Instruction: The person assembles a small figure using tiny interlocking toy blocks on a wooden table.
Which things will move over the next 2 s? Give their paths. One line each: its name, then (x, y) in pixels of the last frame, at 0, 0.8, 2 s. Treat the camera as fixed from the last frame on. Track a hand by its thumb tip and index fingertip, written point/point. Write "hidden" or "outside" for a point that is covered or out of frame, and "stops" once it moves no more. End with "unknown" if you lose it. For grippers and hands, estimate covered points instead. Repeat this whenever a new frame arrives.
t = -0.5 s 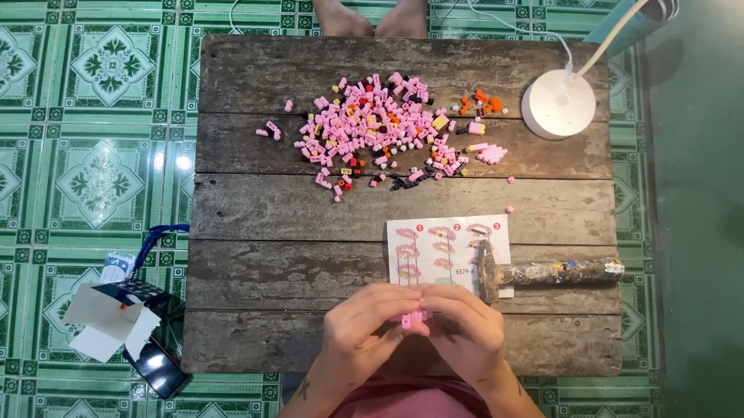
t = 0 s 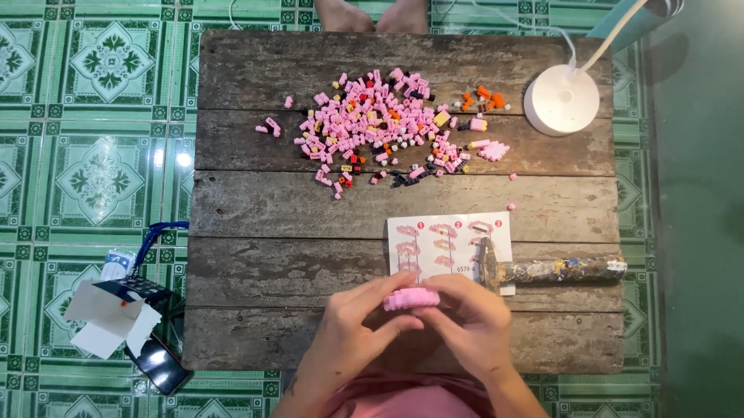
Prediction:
partly assembled pink block figure: (412, 301) (410, 297) (316, 231)
left hand: (422, 324)/(413, 276) (398, 294)/(403, 285) (301, 261)/(312, 231)
right hand: (417, 310)/(422, 287) (410, 333)/(424, 287) (428, 287)/(428, 267)

